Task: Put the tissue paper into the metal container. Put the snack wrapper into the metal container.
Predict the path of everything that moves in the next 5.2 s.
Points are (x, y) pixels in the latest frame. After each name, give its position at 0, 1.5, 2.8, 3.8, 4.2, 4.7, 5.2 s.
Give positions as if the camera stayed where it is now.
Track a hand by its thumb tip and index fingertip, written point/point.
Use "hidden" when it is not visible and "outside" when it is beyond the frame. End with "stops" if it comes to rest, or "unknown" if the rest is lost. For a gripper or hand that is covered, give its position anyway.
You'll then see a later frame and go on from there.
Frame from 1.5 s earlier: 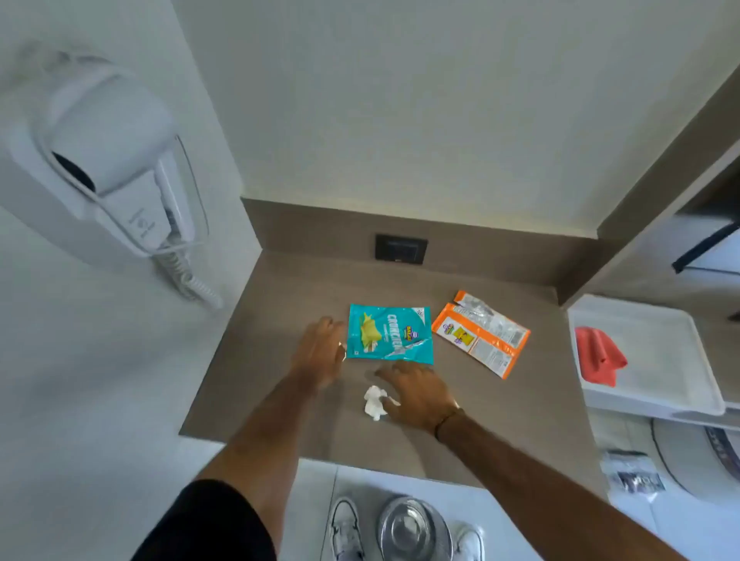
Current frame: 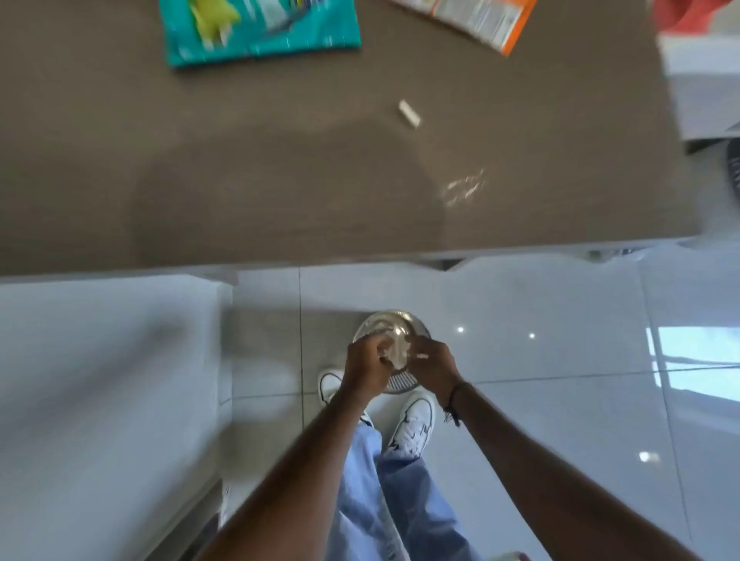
teal snack wrapper: (261, 25) outside outside (471, 352) (406, 359) (399, 324) (399, 324)
orange snack wrapper: (480, 17) (480, 17) (480, 17) (423, 312) (405, 334) (394, 349) (394, 349)
left hand: (380, 357)/(388, 337) (170, 8)/(171, 15) outside (340, 178)/(330, 124) (340, 180)/(330, 118) (341, 176)/(329, 112) (341, 172)/(329, 106)
right hand: (408, 362)/(405, 342) outside outside (569, 334)/(533, 323) (424, 367)/(422, 357) (453, 300)/(443, 296) (414, 116)/(408, 116)

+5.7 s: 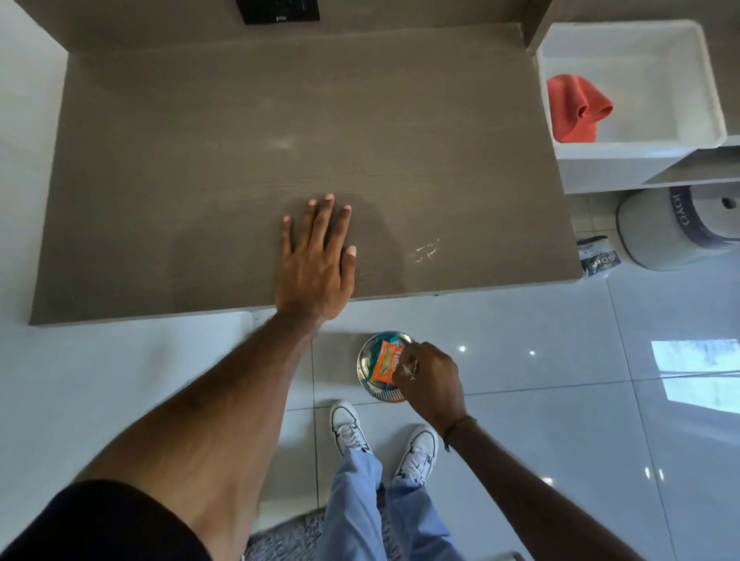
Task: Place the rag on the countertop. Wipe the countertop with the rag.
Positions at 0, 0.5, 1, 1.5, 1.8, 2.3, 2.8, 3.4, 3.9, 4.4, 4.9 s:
red rag: (577, 108) (577, 108) (577, 108) (577, 108) (575, 115) (522, 129) (510, 142) stops
round metal container: (387, 367) (387, 367) (387, 367) (387, 367) (387, 367) (387, 367) (387, 367) (387, 367) (391, 367) (396, 404) (381, 402)
left hand: (347, 246)/(338, 208) (348, 246)/(339, 208) (440, 169)/(423, 157) (572, 87)/(567, 77) (568, 100)/(570, 68) (526, 92)/(507, 87) (478, 211)/(487, 205) (369, 368)/(374, 367) (363, 378)/(359, 372) (362, 397)/(355, 393) (332, 416)/(324, 402)
right hand: (403, 372)/(403, 367) (434, 349)/(439, 348) (549, 171)/(554, 164) (625, 84)/(631, 92) (595, 95)/(593, 103) (550, 105)/(554, 116) (537, 226)/(539, 236) (439, 376)/(443, 377) (418, 387)/(416, 388) (439, 406)/(441, 413) (432, 345)/(437, 344)

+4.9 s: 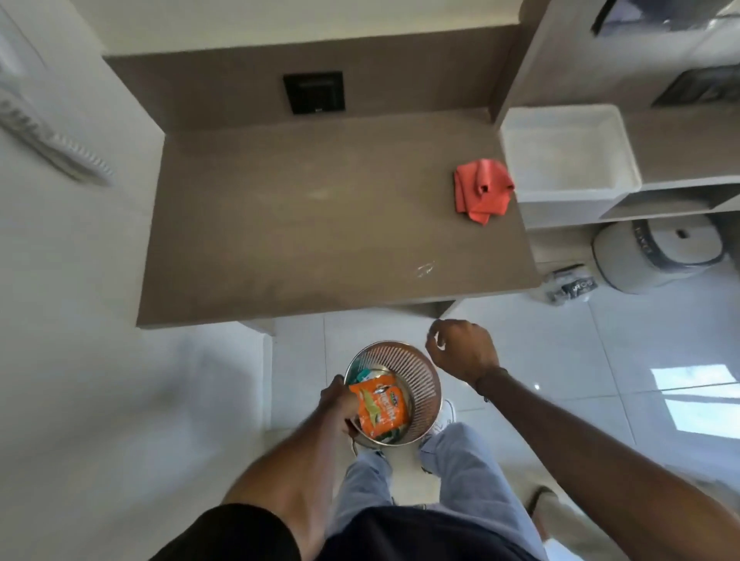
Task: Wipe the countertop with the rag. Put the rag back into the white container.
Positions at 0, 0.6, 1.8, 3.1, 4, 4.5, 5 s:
red rag: (483, 190) (474, 186) (447, 260) (451, 251) (451, 251) (451, 251) (465, 229)
round metal container: (393, 393) (407, 370) (393, 361) (405, 368) (390, 375) stops
left hand: (354, 403)/(347, 394) (384, 364)/(374, 367) (363, 359)/(352, 361) (377, 363)/(372, 355) (370, 393)/(367, 379) (374, 319)/(385, 312) (451, 232)/(458, 207)
right hand: (431, 333)/(435, 334) (476, 219)/(473, 172) (440, 277)/(438, 269) (445, 355)/(439, 354) (409, 375)/(408, 373) (429, 317)/(437, 331) (482, 219)/(490, 206)

